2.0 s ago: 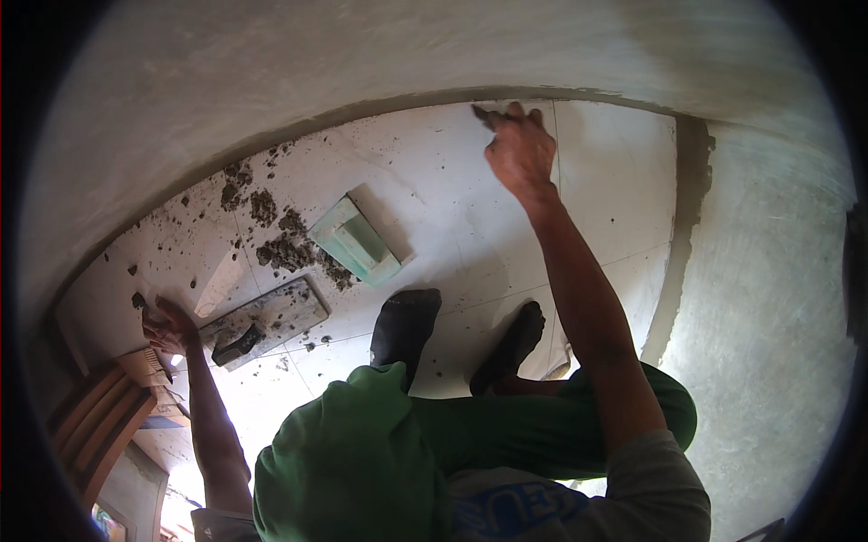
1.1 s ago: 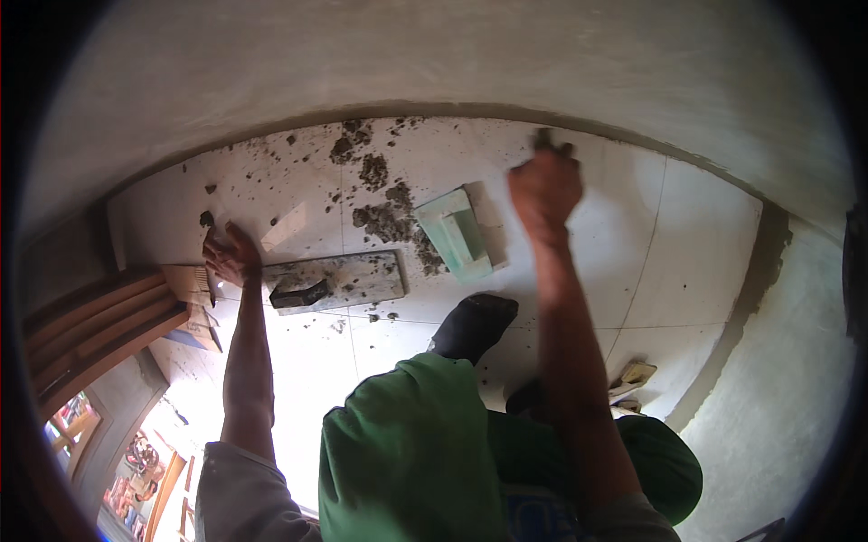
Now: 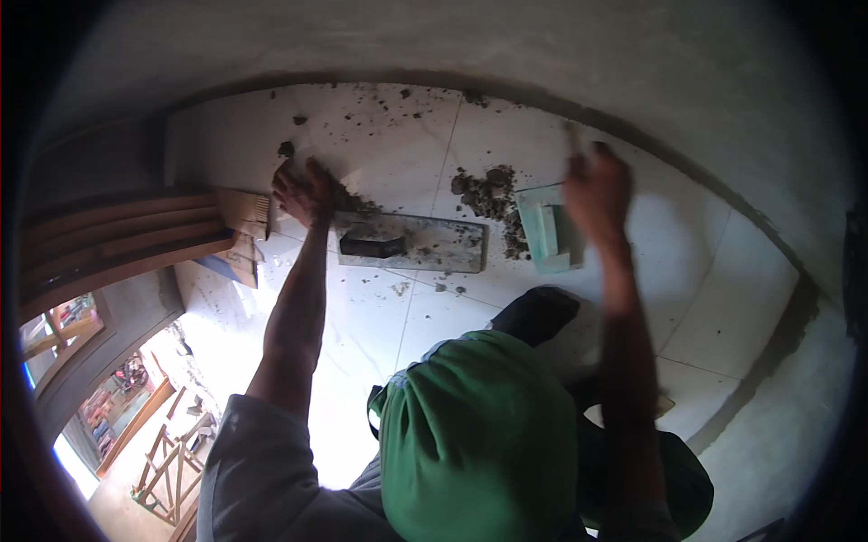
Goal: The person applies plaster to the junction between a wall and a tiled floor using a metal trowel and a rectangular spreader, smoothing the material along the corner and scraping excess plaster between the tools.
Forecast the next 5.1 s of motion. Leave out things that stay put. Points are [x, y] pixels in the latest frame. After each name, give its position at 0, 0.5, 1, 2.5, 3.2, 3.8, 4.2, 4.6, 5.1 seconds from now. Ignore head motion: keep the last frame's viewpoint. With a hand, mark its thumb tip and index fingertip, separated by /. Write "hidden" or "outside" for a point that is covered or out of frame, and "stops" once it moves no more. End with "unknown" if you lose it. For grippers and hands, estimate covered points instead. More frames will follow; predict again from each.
long metal trowel with black handle: [411, 243] [411, 243] [406, 248] [382, 226] [474, 99] [307, 104] [336, 249] [316, 291] [270, 128]
small flat plaster scraper: [572, 144] [570, 248] [613, 228] [709, 328] [709, 319] [708, 302] [695, 299] [702, 294] [711, 316]
left hand: [311, 162]/[278, 166] [398, 214]/[373, 186] [371, 272]/[368, 265] [375, 222]/[408, 224] [453, 123]/[487, 124] [291, 122]/[302, 107] [317, 256]/[332, 243] [297, 309]/[315, 288] [262, 143]/[271, 130]
right hand: [567, 161]/[568, 157] [575, 245]/[579, 237] [618, 228]/[606, 219] [717, 317]/[722, 319] [717, 309]/[720, 306] [710, 299]/[716, 297] [702, 294]/[706, 288] [707, 291]/[714, 283] [720, 311]/[729, 297]

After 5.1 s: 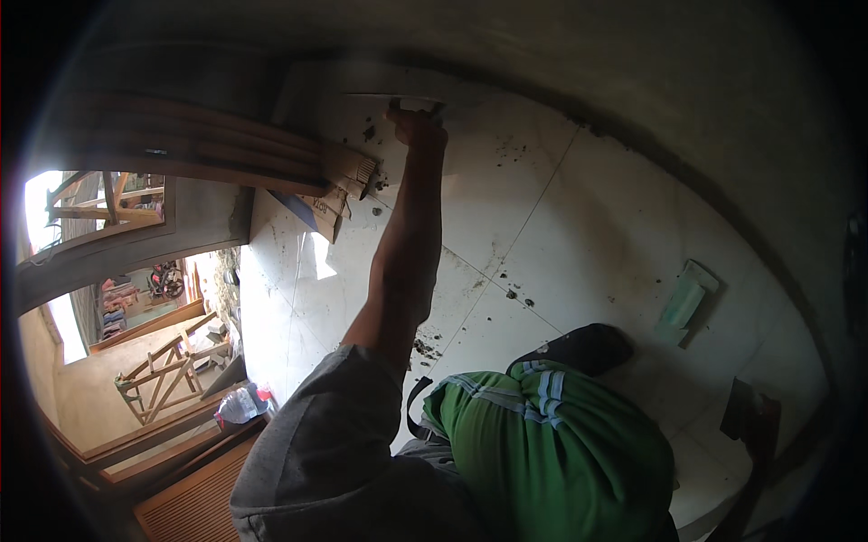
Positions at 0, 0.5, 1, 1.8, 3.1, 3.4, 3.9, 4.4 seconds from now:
long metal trowel with black handle: [400, 98] [430, 186] [364, 299] [602, 195] [438, 105] [442, 237] [419, 274] [481, 220]
small flat plaster scraper: [740, 411] [741, 396] [742, 396] [741, 421] [741, 397] [742, 393] [724, 332] [711, 336]
left hand: [388, 109]/[397, 101] [416, 192]/[429, 183] [360, 295]/[374, 288] [594, 173]/[581, 179] [427, 116]/[459, 110] [436, 239]/[439, 233] [398, 287]/[422, 300] [466, 230]/[481, 238]
right hand: [751, 407]/[763, 397] [749, 398]/[757, 390] [752, 400]/[766, 388] [748, 415]/[750, 425] [741, 399]/[750, 397] [743, 391]/[752, 385] [729, 330]/[737, 323] [714, 337]/[726, 336]

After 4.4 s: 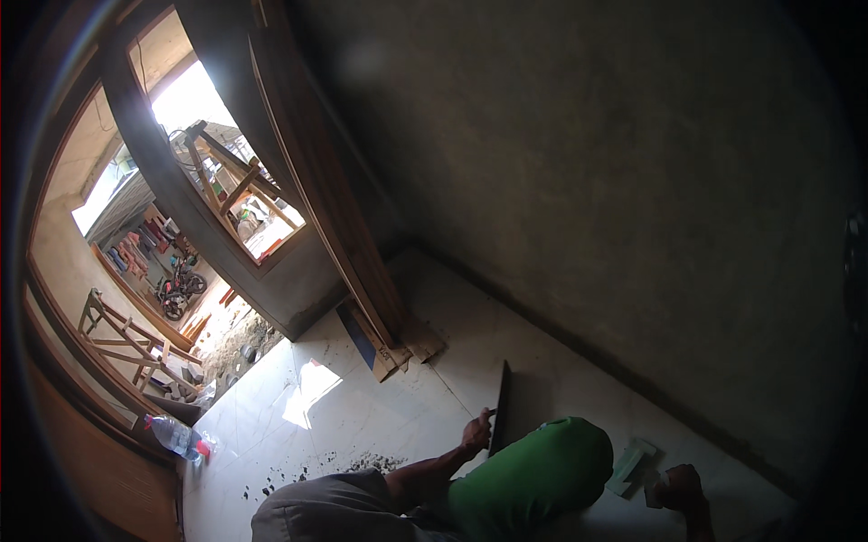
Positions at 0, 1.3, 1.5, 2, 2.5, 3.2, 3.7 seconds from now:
long metal trowel with black handle: [500, 406] [459, 397] [464, 393] [464, 393] [433, 389] [523, 407] [512, 408]
small flat plaster scraper: [658, 489] [652, 446] [625, 417] [601, 425] [589, 423] [540, 421] [563, 421]
left hand: [489, 408]/[493, 421] [455, 395]/[441, 391] [532, 419]/[532, 419] [483, 412]/[465, 396] [424, 397]/[417, 388] [510, 420]/[520, 415] [499, 420]/[513, 420]
right hand: [660, 488]/[671, 488] [660, 453]/[662, 451] [633, 419]/[630, 419] [613, 425]/[609, 424] [602, 424]/[596, 424] [557, 441]/[549, 423] [562, 437]/[563, 416]

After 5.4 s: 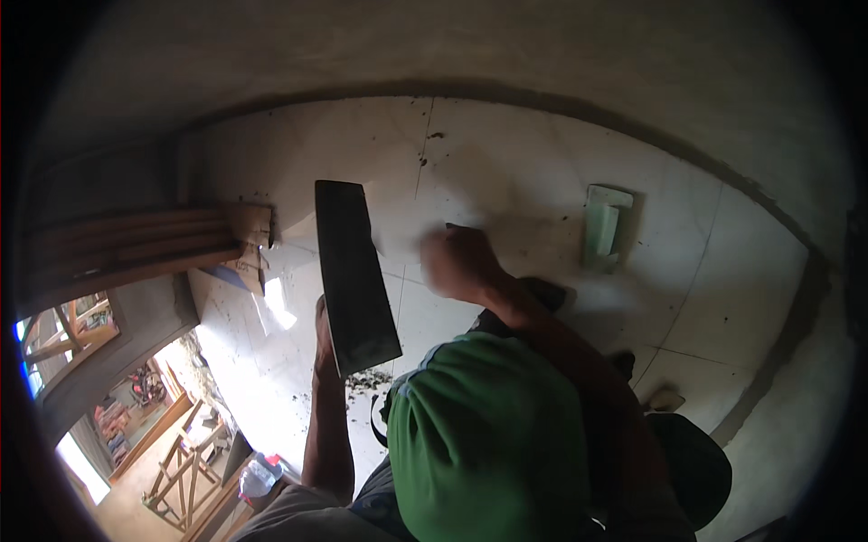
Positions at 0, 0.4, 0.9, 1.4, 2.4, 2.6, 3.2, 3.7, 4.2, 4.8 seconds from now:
long metal trowel with black handle: [355, 276] [506, 203] [320, 199] [347, 211] [357, 220] stops
green rubber grout float: [605, 229] [605, 229] [605, 229] [605, 229] [575, 221] [540, 215] [493, 166] [491, 191] [493, 179] [485, 201]
small flat plaster scraper: [407, 234] [647, 148] [644, 152] [645, 183] [679, 221] [596, 176] [498, 230] [526, 146] [508, 203] [488, 227]
left hand: [341, 285]/[364, 282] [483, 189]/[473, 200] [305, 200]/[322, 205] [336, 219]/[334, 224] [562, 206]/[571, 207] [518, 198]/[540, 202] [487, 175]/[500, 168] [473, 171]/[474, 171] [476, 163]/[475, 164] [473, 185]/[469, 183]
right hand: [431, 255]/[428, 253] [656, 143]/[657, 135] [659, 151]/[660, 136] [671, 182]/[665, 168] [698, 222]/[694, 212] [606, 189]/[602, 180] [522, 234]/[513, 220] [551, 175]/[537, 152] [539, 233]/[514, 217] [529, 239]/[515, 222]

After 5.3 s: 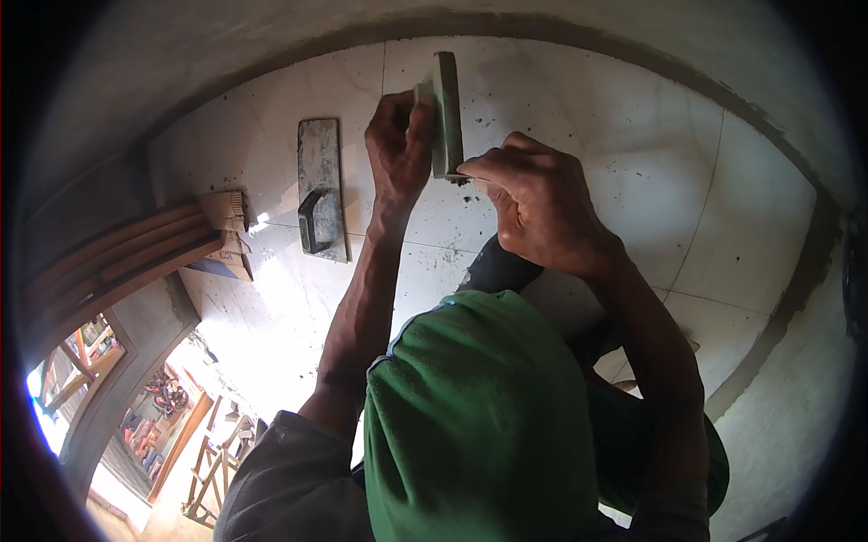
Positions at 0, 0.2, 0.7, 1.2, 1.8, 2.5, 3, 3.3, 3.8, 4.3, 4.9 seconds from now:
green rubber grout float: [445, 115] [437, 115] [472, 150] [438, 133] [413, 141] [403, 186] [431, 207] [416, 193] [363, 161] [459, 190] [372, 168]
small flat plaster scraper: [458, 176] [466, 163] [496, 97] [456, 203] [446, 152] [446, 188] [465, 144] [478, 118] [457, 188] [497, 162] [439, 194]
left hand: [421, 102]/[420, 104] [419, 103]/[418, 106] [451, 129]/[446, 128] [419, 120]/[424, 124] [395, 151]/[413, 132] [408, 195]/[418, 172] [430, 210]/[443, 196] [412, 204]/[428, 191] [351, 173]/[365, 153] [439, 185]/[463, 181] [369, 179]/[378, 155]
right hand: [502, 199]/[469, 180] [509, 180]/[475, 164] [526, 147]/[505, 112] [505, 198]/[476, 185] [484, 193]/[467, 163] [462, 213]/[442, 185] [467, 197]/[445, 167] [494, 158]/[475, 131] [483, 216]/[459, 191] [517, 141]/[512, 157] [452, 215]/[436, 207]

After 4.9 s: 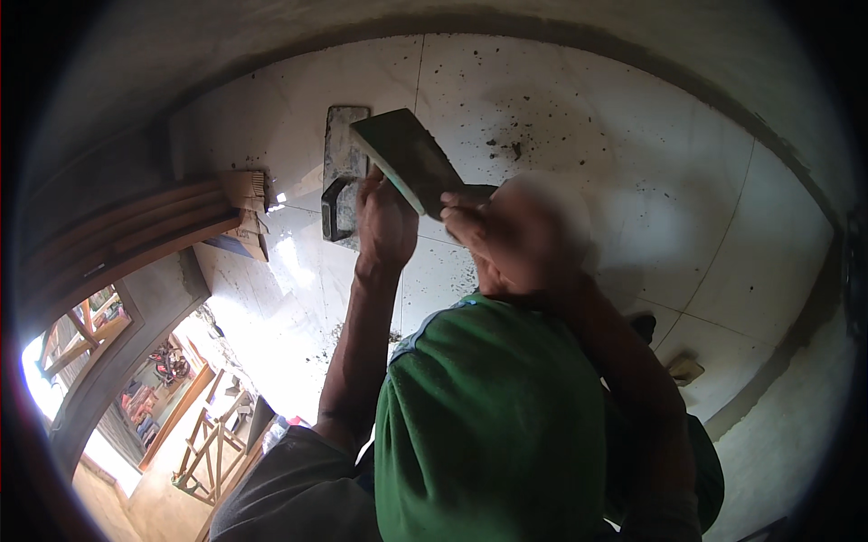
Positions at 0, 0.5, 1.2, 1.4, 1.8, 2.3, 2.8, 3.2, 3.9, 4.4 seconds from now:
green rubber grout float: [407, 163] [431, 198] [429, 175] [387, 155] [395, 148] [414, 150] [401, 163] [428, 193] [342, 179] [357, 161]
small flat plaster scraper: [475, 198] [450, 166] [490, 151] [467, 188] [472, 153] [465, 174] [463, 168] [459, 182] [489, 73] [418, 159]
left hand: [402, 172]/[412, 149] [419, 210]/[438, 190] [403, 184]/[430, 163] [376, 168]/[391, 148] [420, 166]/[422, 154] [439, 172]/[439, 158] [383, 178]/[404, 159] [410, 194]/[428, 181] [332, 183]/[345, 161] [347, 166]/[360, 145]
right hand: [485, 220]/[471, 211] [498, 185]/[479, 160] [510, 165]/[498, 152] [494, 182]/[480, 169] [487, 189]/[476, 166] [484, 191]/[468, 174] [496, 213]/[473, 179] [503, 178]/[490, 160] [498, 109]/[483, 93] [455, 153]/[437, 147]

